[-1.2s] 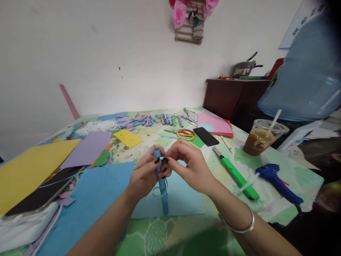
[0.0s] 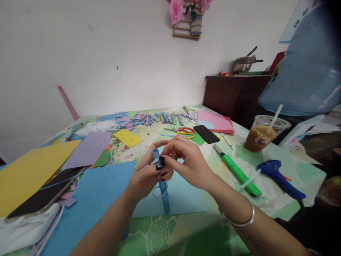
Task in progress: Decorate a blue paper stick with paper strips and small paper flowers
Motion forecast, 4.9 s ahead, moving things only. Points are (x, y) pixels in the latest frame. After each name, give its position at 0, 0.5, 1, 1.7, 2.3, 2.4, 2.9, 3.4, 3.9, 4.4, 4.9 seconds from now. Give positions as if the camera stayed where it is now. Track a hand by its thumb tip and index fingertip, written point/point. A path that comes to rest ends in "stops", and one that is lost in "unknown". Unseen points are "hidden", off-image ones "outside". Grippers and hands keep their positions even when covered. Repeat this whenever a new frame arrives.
blue dotted paper stick wrapped with a paper strip: (162, 181) (162, 181) (162, 181) (162, 182) (166, 181) (167, 179) (167, 170) (168, 170) (171, 164) stops
left hand: (164, 164)/(171, 146) (163, 163)/(171, 146) (160, 168)/(171, 143) (160, 172)/(172, 146) (154, 148)/(172, 143) (156, 147)/(172, 143) (155, 144)/(165, 140) (161, 147)/(159, 145) (169, 152)/(168, 147) (173, 160)/(169, 156) (173, 160)/(171, 155)
right hand: (166, 157)/(165, 159) (165, 156)/(166, 159) (174, 161)/(163, 160) (173, 162)/(161, 159) (181, 155)/(174, 152) (180, 157)/(176, 153) (166, 173)/(169, 164) (167, 172)/(168, 166) (171, 165)/(171, 161) (172, 166)/(173, 161) (175, 163)/(174, 163)

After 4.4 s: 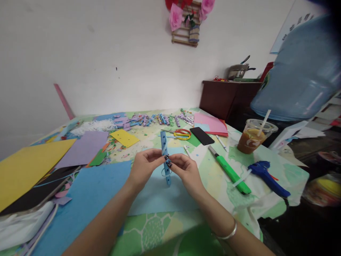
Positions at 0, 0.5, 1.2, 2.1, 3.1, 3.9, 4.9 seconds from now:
blue dotted paper stick wrapped with a paper strip: (166, 159) (166, 161) (167, 163) (166, 163) (163, 161) (163, 164) (167, 167)
left hand: (169, 158)/(166, 155) (170, 158)/(167, 154) (172, 165)/(167, 157) (170, 165)/(165, 157) (164, 158)/(162, 152) (160, 160)/(161, 149) (164, 161)/(167, 151)
right hand: (168, 164)/(169, 159) (170, 162)/(170, 162) (170, 163)/(170, 162) (170, 164)/(170, 163) (167, 169)/(168, 167) (165, 175)/(162, 172) (166, 171)/(163, 172)

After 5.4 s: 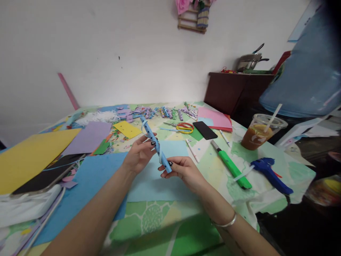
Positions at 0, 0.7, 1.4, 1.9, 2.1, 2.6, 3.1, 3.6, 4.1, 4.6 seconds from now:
left hand: (155, 143)/(156, 135) (159, 142)/(154, 134) (162, 144)/(158, 135) (159, 143)/(159, 137) (159, 143)/(159, 137) (162, 145)/(159, 140) (162, 148)/(164, 145) (159, 150)/(162, 143) (157, 150)/(162, 143) (156, 150)/(161, 145)
right hand: (168, 165)/(161, 164) (163, 166)/(159, 165) (163, 168)/(162, 165) (163, 168)/(162, 163) (163, 167)/(162, 163) (169, 165)/(163, 151) (173, 157)/(167, 154) (174, 159)/(169, 155) unknown

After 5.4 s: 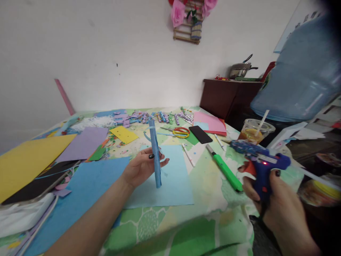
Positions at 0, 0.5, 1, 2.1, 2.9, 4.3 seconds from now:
blue dotted paper stick wrapped with a paper strip: (156, 154) (163, 159) (163, 159) (164, 158) (164, 159) (161, 157)
blue hot glue gun: (260, 162) (208, 176) (205, 174) (206, 176) (207, 175) (286, 172)
left hand: (155, 156)/(160, 152) (162, 163)/(167, 156) (163, 163)/(166, 156) (163, 162)/(169, 156) (164, 162)/(169, 156) (162, 159)/(165, 153)
right hand: (267, 171)/(245, 174) (206, 186)/(192, 195) (203, 185)/(196, 202) (203, 188)/(194, 193) (205, 187)/(193, 189) (275, 176)/(288, 173)

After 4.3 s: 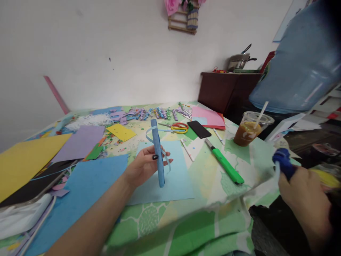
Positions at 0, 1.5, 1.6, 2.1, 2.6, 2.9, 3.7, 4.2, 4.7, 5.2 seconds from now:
blue dotted paper stick wrapped with a paper strip: (158, 154) (162, 153) (162, 153) (163, 153) (157, 145) (159, 150) (159, 151) (156, 146) (154, 146) (162, 142)
blue hot glue gun: (284, 162) (265, 165) stops
left hand: (159, 156)/(163, 149) (163, 158)/(165, 151) (164, 159)/(164, 152) (165, 159)/(164, 152) (158, 148)/(160, 142) (158, 150)/(161, 141) (160, 149)/(161, 141) (156, 145)/(155, 138) (156, 145)/(151, 139) (156, 142)/(160, 142)
right hand: (273, 167)/(286, 164) (172, 163)/(166, 164) (171, 163)/(166, 165) (170, 164)/(165, 166) (179, 155)/(175, 156) (161, 164)/(155, 164) (158, 164)/(156, 161) (163, 164)/(163, 162) (160, 169)/(158, 167) (160, 165)/(158, 164)

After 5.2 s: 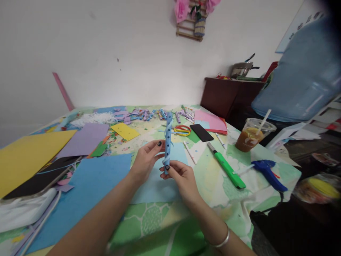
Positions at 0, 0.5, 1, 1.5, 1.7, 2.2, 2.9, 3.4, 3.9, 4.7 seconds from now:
blue dotted paper stick wrapped with a paper strip: (168, 143) (177, 136) (174, 136) (174, 136) (176, 135) (170, 134) (158, 137) (157, 138) (158, 139) (162, 141)
blue hot glue gun: (267, 171) (267, 171) (267, 171) (267, 171) (267, 171) (267, 171) (267, 171) (267, 171) (268, 170) (230, 190)
left hand: (164, 143)/(166, 143) (176, 161)/(173, 157) (174, 159)/(173, 158) (175, 165)/(173, 158) (176, 164)/(174, 158) (178, 164)/(174, 159) (175, 158)/(176, 155) (173, 156)/(175, 155) (176, 158)/(176, 156) (178, 161)/(180, 159)
right hand: (166, 166)/(163, 165) (173, 162)/(169, 160) (172, 163)/(171, 158) (173, 163)/(174, 160) (174, 162)/(175, 160) (174, 162)/(175, 160) (176, 164)/(182, 155) (271, 175)/(291, 174) (263, 172)/(273, 172) (218, 200)/(212, 196)

